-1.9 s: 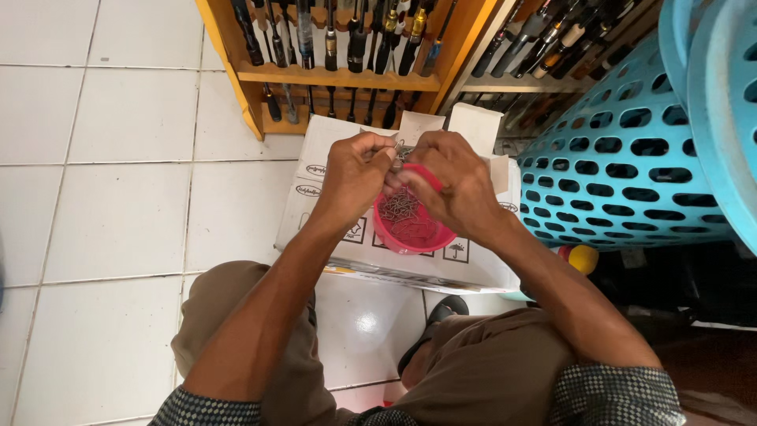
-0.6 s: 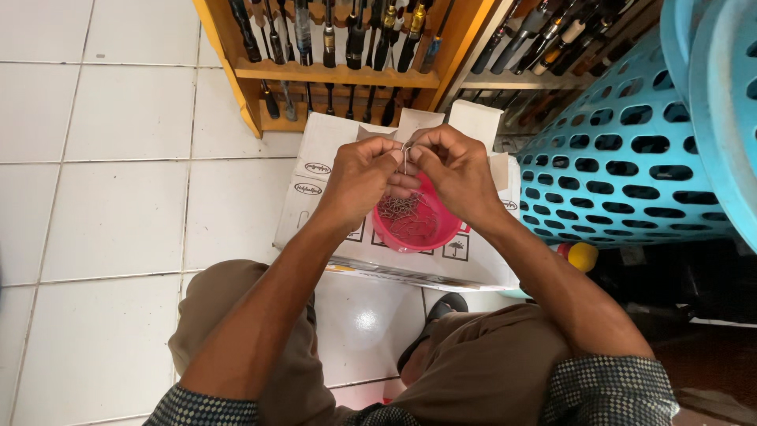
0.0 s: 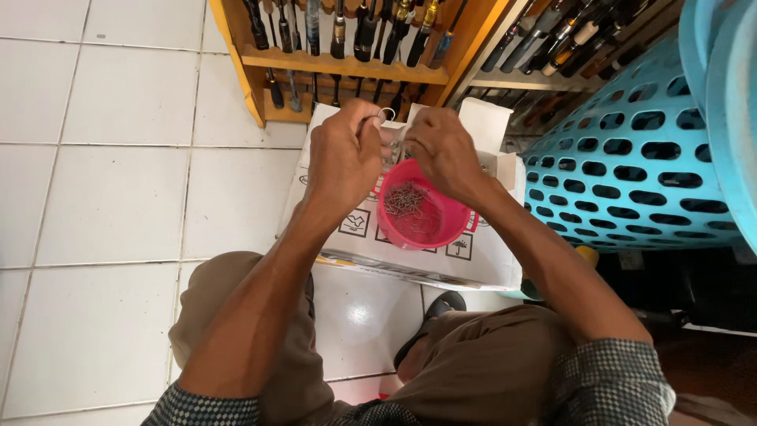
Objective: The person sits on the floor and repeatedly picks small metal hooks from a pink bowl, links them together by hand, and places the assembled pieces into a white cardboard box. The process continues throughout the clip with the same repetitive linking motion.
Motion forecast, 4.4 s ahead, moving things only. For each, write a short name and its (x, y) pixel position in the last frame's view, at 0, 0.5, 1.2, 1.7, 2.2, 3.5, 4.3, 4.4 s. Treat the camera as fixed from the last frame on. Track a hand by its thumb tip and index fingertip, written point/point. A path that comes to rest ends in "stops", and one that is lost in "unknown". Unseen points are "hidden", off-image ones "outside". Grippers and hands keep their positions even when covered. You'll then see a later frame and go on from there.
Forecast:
silver metal hook: (387, 115) (387, 115) (400, 126) (400, 132) (402, 136) (403, 141) (424, 182) (424, 181)
left hand: (373, 122)/(386, 120) (371, 121)/(383, 117) (383, 131)/(395, 133) (386, 137)/(396, 135) (390, 142)/(399, 142) (392, 146)/(401, 144) (417, 180)/(427, 183) (417, 179)/(427, 182)
right hand: (409, 136)/(405, 142) (385, 138)/(387, 134) (424, 213)/(424, 209) (419, 207)/(418, 210) (424, 203)/(420, 204) (431, 190)/(424, 189) stops

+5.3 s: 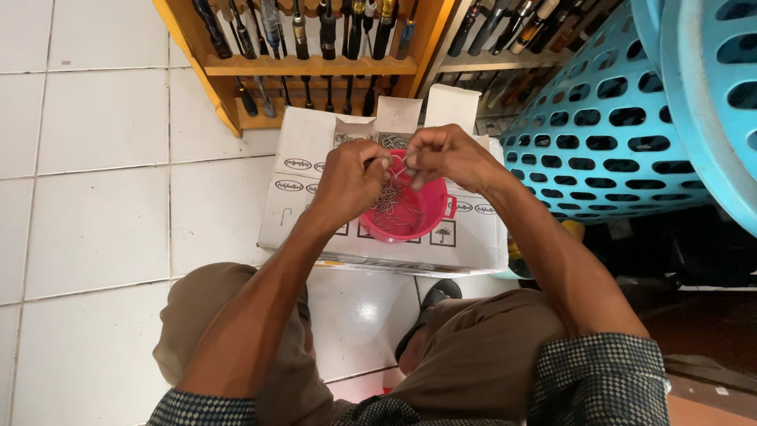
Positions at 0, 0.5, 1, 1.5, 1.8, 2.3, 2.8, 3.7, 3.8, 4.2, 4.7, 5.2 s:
silver metal hook: (394, 161) (383, 158) (374, 149) (346, 112) (341, 108) (355, 116) (358, 119) (366, 129) (368, 132) (381, 141) (383, 139) (365, 124)
silver metal hook: (405, 167) (404, 159) (389, 162) hidden hidden hidden hidden hidden hidden hidden hidden hidden
silver metal hook: hidden hidden hidden hidden hidden hidden hidden (402, 163) (403, 161) (392, 158) (389, 145) (396, 144)
left hand: (383, 161)/(394, 160) (375, 166)/(385, 165) (367, 159)/(377, 156) (335, 122)/(345, 115) (329, 120)/(340, 114) (342, 126)/(352, 121) (344, 129)/(356, 123) (355, 141)/(367, 134) (359, 141)/(372, 137) (373, 144)/(382, 139) (379, 145)/(388, 139) (356, 131)/(368, 126)
right hand: (408, 161)/(404, 159) (415, 154)/(412, 153) (396, 157)/(394, 156) (361, 142)/(360, 142) (360, 132)/(362, 134) (406, 200)/(411, 204) (397, 202)/(403, 207) (408, 169)/(401, 167) (406, 170)/(401, 164) (392, 164)/(391, 163) (386, 155)/(391, 155) (390, 146)/(394, 147)

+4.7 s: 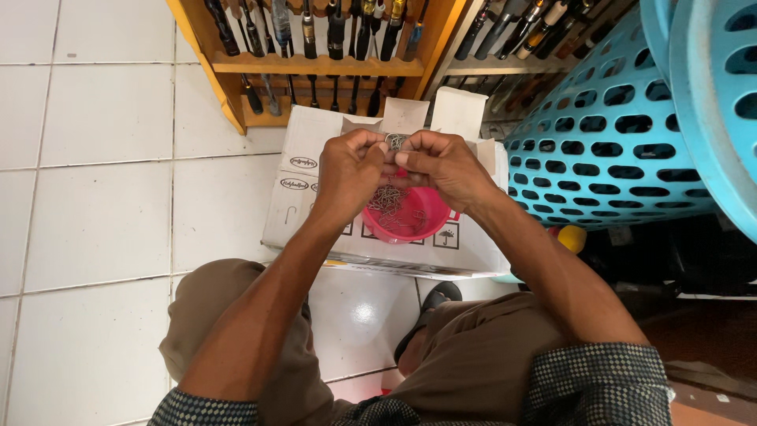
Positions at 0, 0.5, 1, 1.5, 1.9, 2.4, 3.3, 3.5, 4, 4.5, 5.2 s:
silver metal hook: (390, 141) (373, 126) (359, 106) (359, 105) (364, 111) (371, 115) (378, 121) (380, 124) (377, 130) (395, 146) (397, 150)
silver metal hook: hidden hidden hidden hidden hidden hidden hidden hidden (398, 172) (403, 157) (404, 164)
left hand: (386, 147)/(396, 141) (364, 132)/(376, 128) (350, 119)/(363, 113) (346, 119)/(361, 111) (352, 123)/(365, 117) (357, 126)/(373, 120) (365, 131)/(378, 125) (366, 133)/(378, 127) (368, 140)/(381, 136) (384, 155)/(393, 150) (388, 154)/(398, 150)
right hand: (394, 157)/(398, 157) (398, 148)/(401, 149) (380, 151)/(382, 150) (368, 137)/(374, 135) (396, 201)/(397, 200) (392, 205)/(399, 207) (381, 204)/(389, 206) (387, 200)/(388, 199) (405, 177)/(390, 171) (413, 160)/(409, 144) (409, 169)/(404, 150)

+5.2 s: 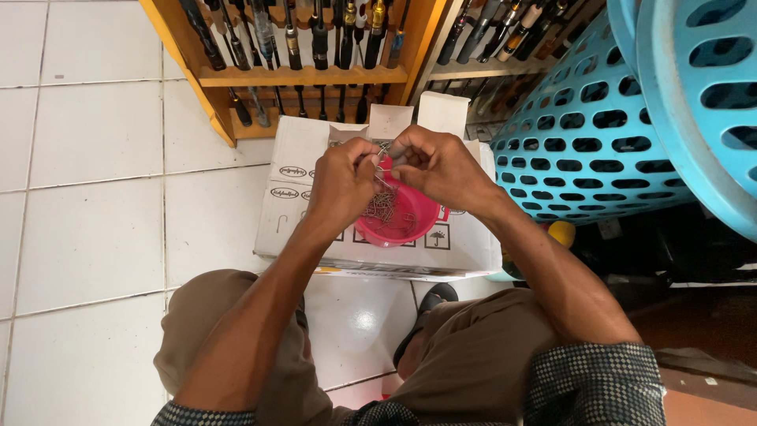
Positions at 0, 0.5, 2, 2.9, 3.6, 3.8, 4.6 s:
silver metal hook: (382, 155) (381, 156) (365, 135) (309, 100) (336, 114) (340, 116) (351, 127)
silver metal hook: (389, 168) (390, 167) (371, 143) hidden hidden hidden hidden
left hand: (373, 159)/(383, 155) (370, 157)/(381, 156) (360, 140)/(368, 130) (302, 111)/(312, 103) (326, 125)/(340, 119) (330, 126)/(344, 121) (341, 136)/(353, 132)
right hand: (394, 173)/(388, 155) (400, 167)/(395, 153) (371, 151)/(377, 160) (360, 158)/(364, 160) (381, 210)/(376, 198) (381, 210)/(386, 208) (394, 195)/(390, 201)

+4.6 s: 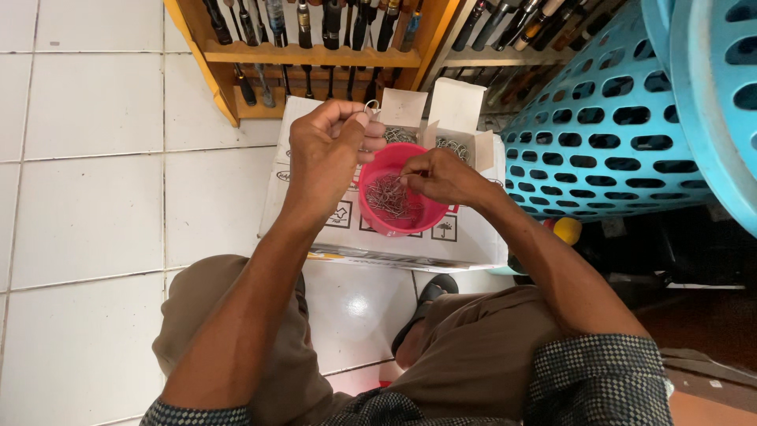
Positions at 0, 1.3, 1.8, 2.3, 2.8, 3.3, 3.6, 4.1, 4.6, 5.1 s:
silver metal hook: (370, 108) (390, 151) (373, 131) (349, 102) (354, 103) (357, 107) (368, 110) (372, 115) (374, 118) (379, 121)
silver metal hook: (401, 178) (398, 155) (399, 145) hidden hidden hidden hidden hidden hidden hidden
left hand: (359, 117)/(373, 113) (384, 156)/(395, 153) (364, 141)/(377, 135) (335, 113)/(351, 108) (339, 112)/(352, 106) (340, 116)/(354, 111) (350, 119)/(364, 115) (356, 124)/(368, 118) (358, 128)/(371, 123) (364, 133)/(375, 127)
right hand: (406, 182)/(401, 187) (405, 163)/(397, 166) (403, 157)/(397, 159) (372, 137)/(368, 134) (361, 131)/(364, 129) (382, 182)/(376, 180) (390, 198)/(385, 192) (401, 185)/(394, 186) (406, 176)/(401, 181) (418, 173)/(409, 174)

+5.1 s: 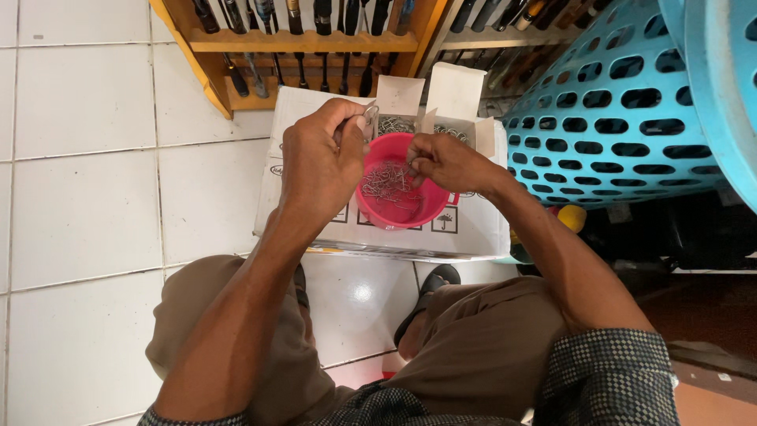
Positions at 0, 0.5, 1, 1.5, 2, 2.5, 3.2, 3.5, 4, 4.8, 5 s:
silver metal hook: (370, 112) (373, 116) (399, 146) (412, 153) (420, 157) (410, 149) (409, 139) (401, 127) (404, 130) (370, 96) (368, 95)
silver metal hook: (409, 169) (409, 169) (413, 153) (416, 150) (419, 148) (415, 150) (419, 153) (414, 137) (410, 136) hidden hidden
left hand: (354, 125)/(366, 118) (357, 128)/(370, 122) (386, 152)/(400, 150) (402, 157)/(415, 155) (409, 160)/(423, 158) (407, 153)/(415, 151) (402, 142)/(409, 140) (394, 131)/(399, 127) (402, 133)/(406, 127) (367, 111)/(377, 107) (365, 110)/(375, 103)
right hand: (416, 163)/(407, 165) (418, 160)/(406, 153) (423, 144)/(413, 136) (422, 145)/(414, 137) (420, 143)/(416, 137) (419, 150)/(414, 143) (423, 160)/(417, 161) (421, 148)/(423, 148) (416, 139)/(419, 144) (422, 117)/(424, 121) (418, 113)/(419, 119)

